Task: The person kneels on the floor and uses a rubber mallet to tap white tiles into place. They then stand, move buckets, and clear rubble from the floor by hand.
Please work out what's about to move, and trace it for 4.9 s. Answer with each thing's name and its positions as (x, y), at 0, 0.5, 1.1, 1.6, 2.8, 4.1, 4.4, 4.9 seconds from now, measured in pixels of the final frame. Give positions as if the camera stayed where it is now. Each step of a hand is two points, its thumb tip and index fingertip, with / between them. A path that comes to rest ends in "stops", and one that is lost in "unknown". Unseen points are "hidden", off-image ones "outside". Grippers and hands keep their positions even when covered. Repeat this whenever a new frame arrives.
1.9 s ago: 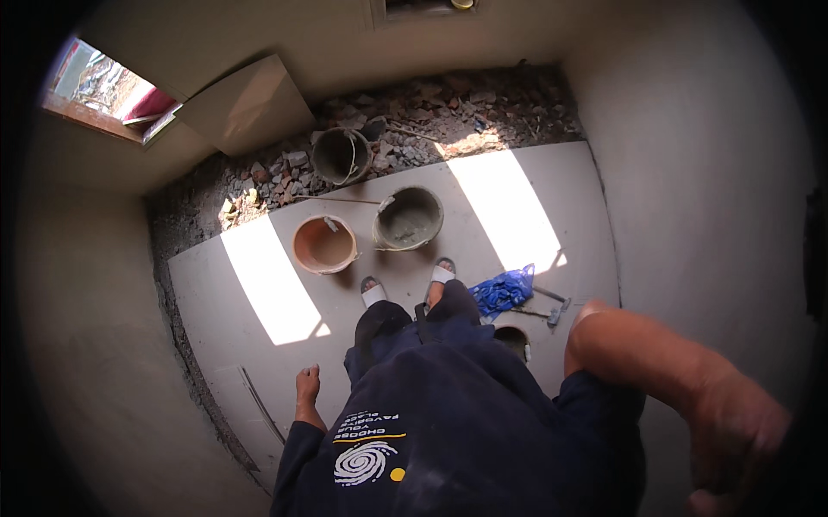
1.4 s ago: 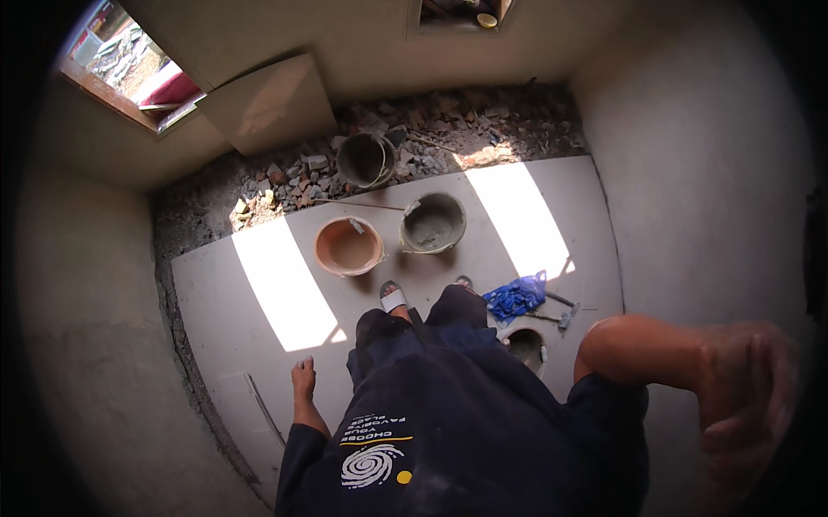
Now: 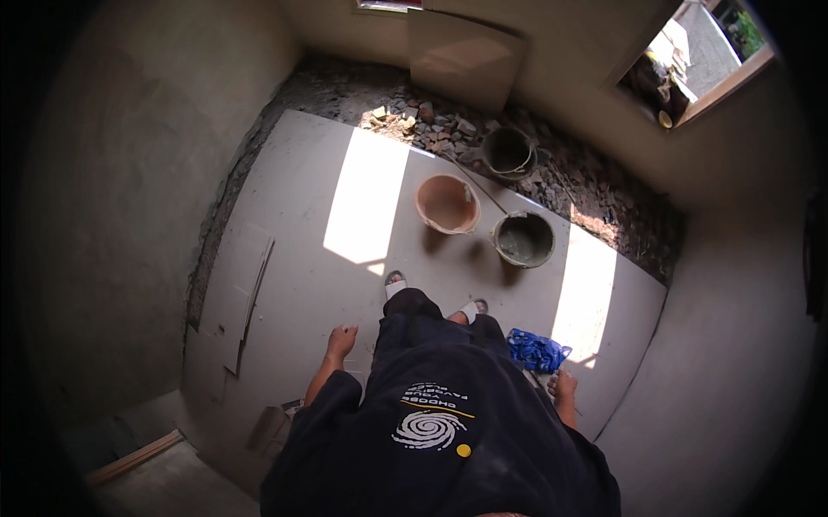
left hand: (357, 326)/(349, 330) (295, 306)/(297, 314) (288, 289)/(289, 298) (320, 289)/(318, 297) (324, 320)/(322, 329) (318, 308)/(314, 315) (312, 293)/(310, 300) (281, 285)/(280, 292)
right hand: (561, 365)/(555, 372) (506, 325)/(504, 336) (490, 367)/(486, 376) (506, 376)/(500, 383) (524, 360)/(518, 368) (513, 359)/(508, 369) (504, 361)/(497, 368) (458, 352)/(464, 358)

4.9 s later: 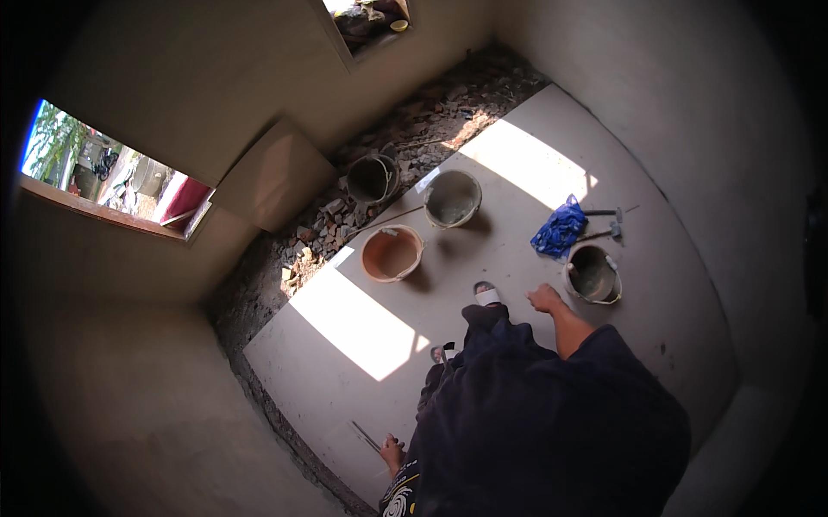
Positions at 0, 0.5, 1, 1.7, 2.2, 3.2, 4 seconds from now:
left hand: (387, 431)/(394, 436) (399, 449)/(405, 451) (412, 445)/(422, 446) outside outside/(463, 463) (485, 448)/(495, 452) (479, 469)/(491, 464)
right hand: (524, 299)/(533, 297) (522, 309)/(528, 311) (515, 285)/(526, 290) (507, 252)/(516, 251) (522, 270)/(530, 268) (527, 244)/(534, 251) (446, 277)/(458, 276)

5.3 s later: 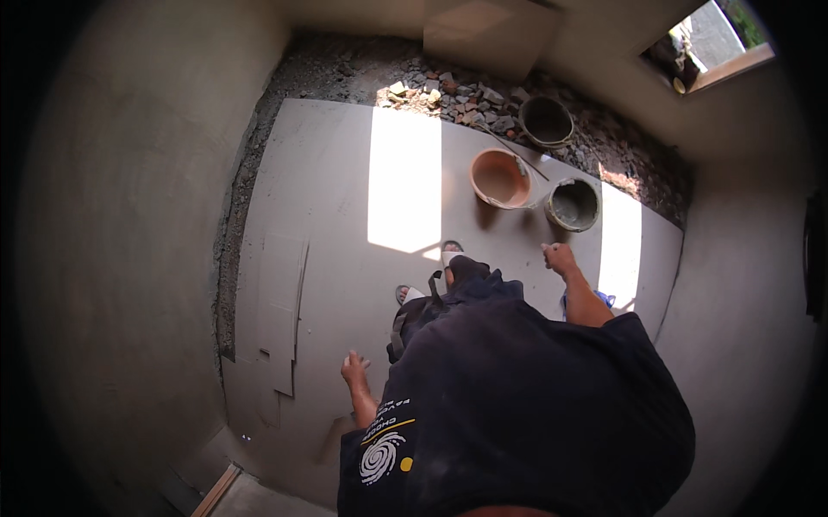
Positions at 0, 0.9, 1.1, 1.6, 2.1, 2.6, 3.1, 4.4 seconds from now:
orange plastic bucket: (501, 178) (501, 178) (501, 178) (501, 178) (501, 178) (500, 181) (501, 196) (407, 326)
left hand: (350, 351)/(355, 354) (336, 317)/(338, 325) (312, 300)/(316, 308) (281, 254)/(284, 262) (278, 255)/(278, 267) (260, 277)/(253, 294) (286, 189)/(274, 198) (389, 139)/(379, 131)
right hand: (542, 247)/(546, 257) (541, 258)/(543, 270) (524, 262)/(524, 274) (496, 301)/(494, 312) (509, 239)/(513, 248) (518, 200)/(530, 215) (498, 196)/(492, 207) (394, 336)/(387, 330)

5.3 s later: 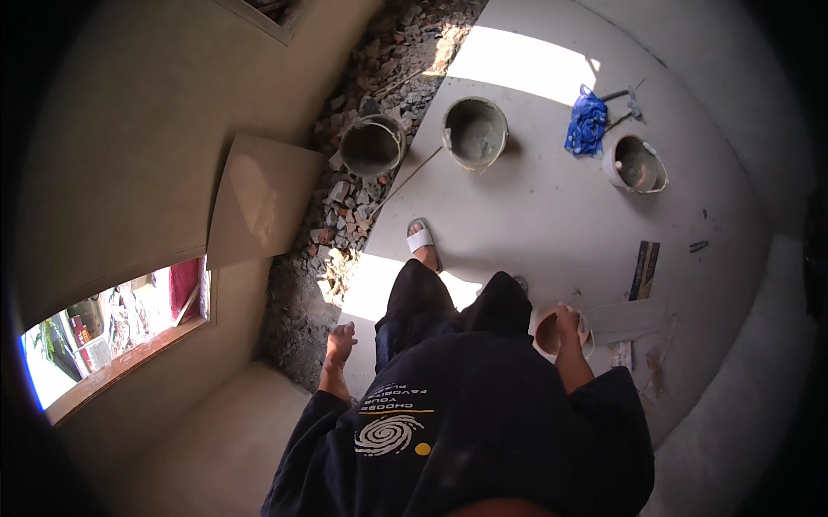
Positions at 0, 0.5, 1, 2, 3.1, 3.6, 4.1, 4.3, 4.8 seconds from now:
gray cement-coated bucket: (475, 133) (475, 133) (477, 137) (571, 226) stops
dark cement-crusted bucket: (371, 146) (371, 146) (371, 146) (371, 146) (388, 163) (492, 262) (531, 306) (511, 291) (247, 334)
left hand: (348, 325)/(350, 329) (327, 355)/(334, 365) (369, 399)/(372, 413) (355, 327)/(357, 339) (328, 374)/(335, 385) (312, 331)/(316, 338) (351, 329)/(347, 327) (344, 342)/(345, 341) (327, 406)/(337, 409)
right hand: (559, 304)/(561, 306) (477, 193)/(488, 194) (474, 184)/(482, 174) (583, 243)/(586, 253) (400, 167)/(411, 179) (500, 269)/(499, 278) (566, 303)/(563, 309) (548, 275)/(547, 280) (283, 308)/(295, 311)

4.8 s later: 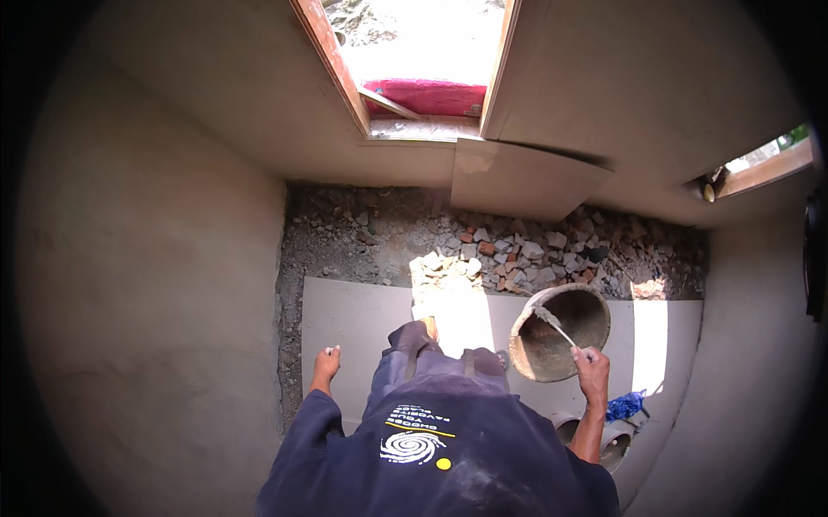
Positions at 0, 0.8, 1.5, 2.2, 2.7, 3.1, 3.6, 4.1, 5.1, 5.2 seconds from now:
dark cement-crusted bucket: (559, 332) outside outside outside outside hidden hidden hidden hidden hidden
left hand: (340, 348)/(338, 356) (271, 182)/(256, 182) unknown
right hand: (577, 351)/(579, 364) outside outside/(423, 4) (334, 34)/(334, 40) (372, 56)/(370, 62) (454, 204)/(460, 211) (472, 418)/(473, 424) (561, 411)/(557, 412) (544, 448)/(538, 447) (551, 450)/(546, 448)

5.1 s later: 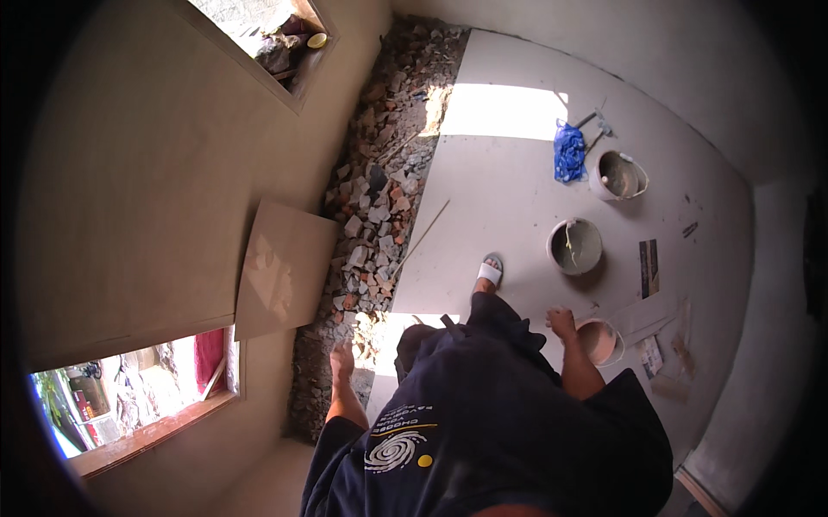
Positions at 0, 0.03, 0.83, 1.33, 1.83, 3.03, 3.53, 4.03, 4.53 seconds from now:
left hand: (345, 342)/(345, 341) (354, 341)/(354, 341) (398, 286)/(398, 291) (370, 178)/(364, 186) (389, 233)/(389, 242) (433, 182)/(431, 194) (441, 149)/(436, 161) (458, 179)/(454, 192) (466, 168)/(460, 184)
right hand: (548, 311)/(546, 314) (553, 302)/(551, 306) (590, 285)/(589, 291) (581, 182)/(580, 190) (583, 172)/(584, 182) (589, 117)/(590, 126) (597, 110)/(599, 116) (585, 94)/(586, 101) (593, 95)/(594, 102)

